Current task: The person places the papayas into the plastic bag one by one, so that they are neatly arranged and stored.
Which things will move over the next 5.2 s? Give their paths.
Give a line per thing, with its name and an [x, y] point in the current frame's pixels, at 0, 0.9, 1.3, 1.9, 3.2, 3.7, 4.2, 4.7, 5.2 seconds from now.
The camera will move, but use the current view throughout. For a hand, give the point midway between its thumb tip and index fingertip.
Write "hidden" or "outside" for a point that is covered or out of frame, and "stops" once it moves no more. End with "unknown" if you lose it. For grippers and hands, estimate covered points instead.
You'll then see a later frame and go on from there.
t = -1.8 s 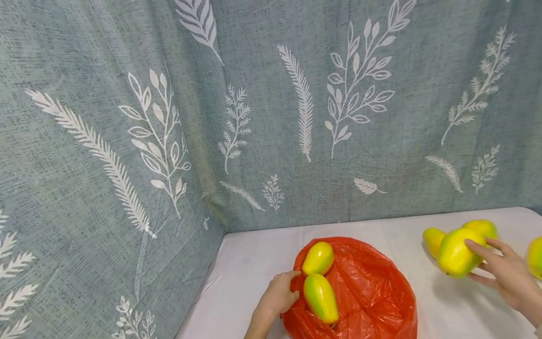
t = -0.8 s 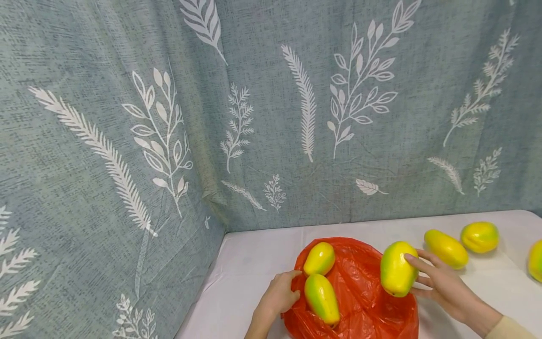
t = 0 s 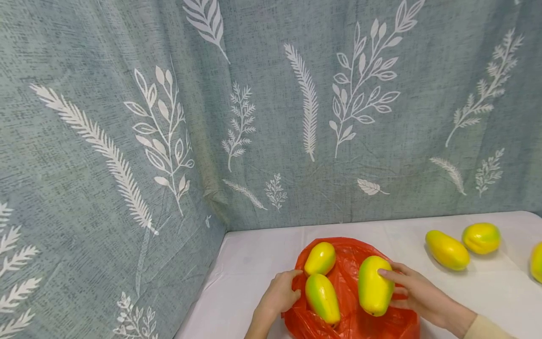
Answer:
yellow-green papaya: [375, 285] [355, 302] [352, 304] [352, 299] [357, 307] [357, 313] [362, 317] [363, 322] [367, 329]
right hand: [370, 264] [359, 283] [356, 277] [339, 266] [343, 270] [342, 274] [349, 281] [351, 290] [350, 305]

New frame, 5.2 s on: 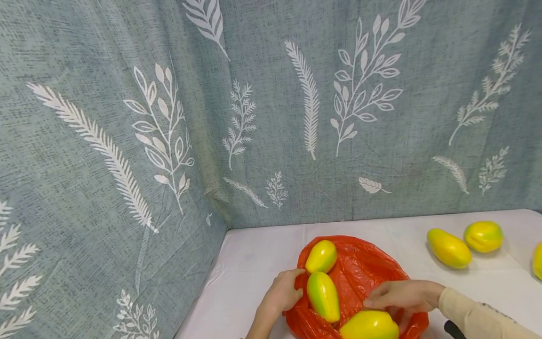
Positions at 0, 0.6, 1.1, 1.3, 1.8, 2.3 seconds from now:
right hand: [353, 302] [351, 311] [350, 310] [349, 312] [354, 300] [377, 257]

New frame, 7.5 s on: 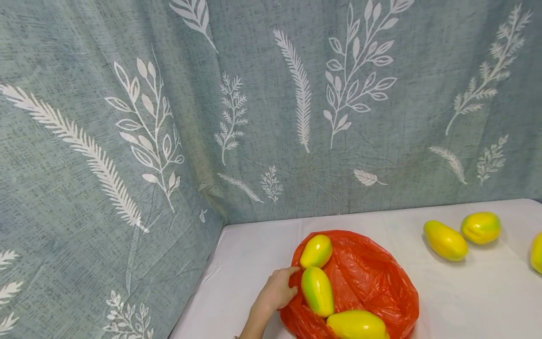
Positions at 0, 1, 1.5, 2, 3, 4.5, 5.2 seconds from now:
yellow-green papaya: [537, 252] hidden hidden [476, 241] [423, 250] [371, 265] [353, 276]

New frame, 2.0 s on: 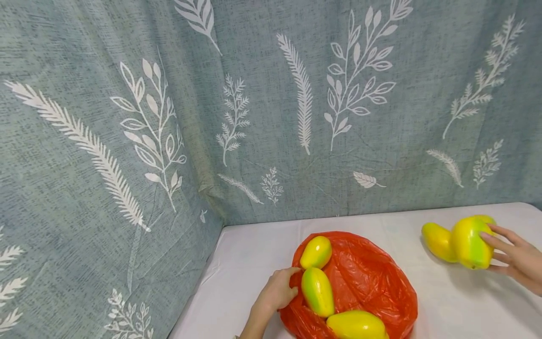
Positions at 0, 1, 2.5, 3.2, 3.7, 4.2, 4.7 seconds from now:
yellow-green papaya: [473, 243] [421, 251] [370, 266] [353, 276] [346, 282] [346, 285] [345, 287]
right hand: [469, 226] [413, 234] [360, 246] [340, 256] [333, 262] [335, 264] [345, 253]

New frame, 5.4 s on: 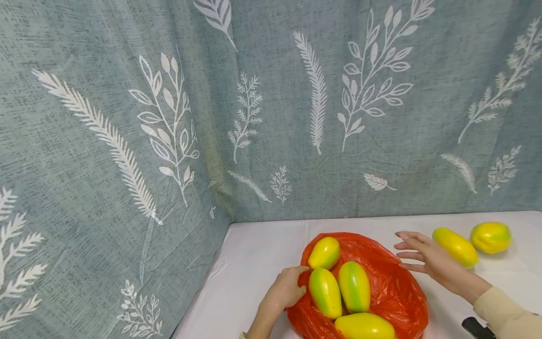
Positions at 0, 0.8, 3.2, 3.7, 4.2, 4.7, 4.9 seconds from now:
right hand: [385, 233] [430, 231] unknown

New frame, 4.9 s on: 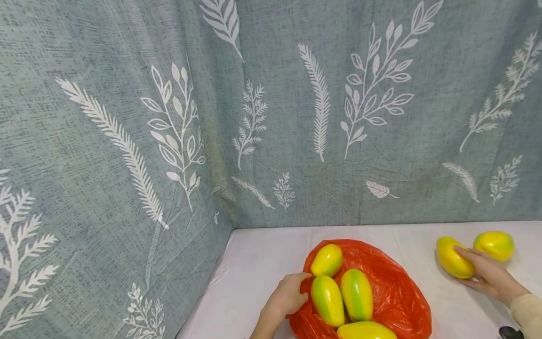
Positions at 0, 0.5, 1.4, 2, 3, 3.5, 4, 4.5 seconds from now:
yellow papaya: [455, 257] [456, 255] [435, 241] [415, 239] [381, 248] [371, 253] [367, 256] [364, 258]
right hand: [446, 245] [444, 244] [428, 230] [408, 229] [371, 237] [360, 242] [355, 245] [354, 246]

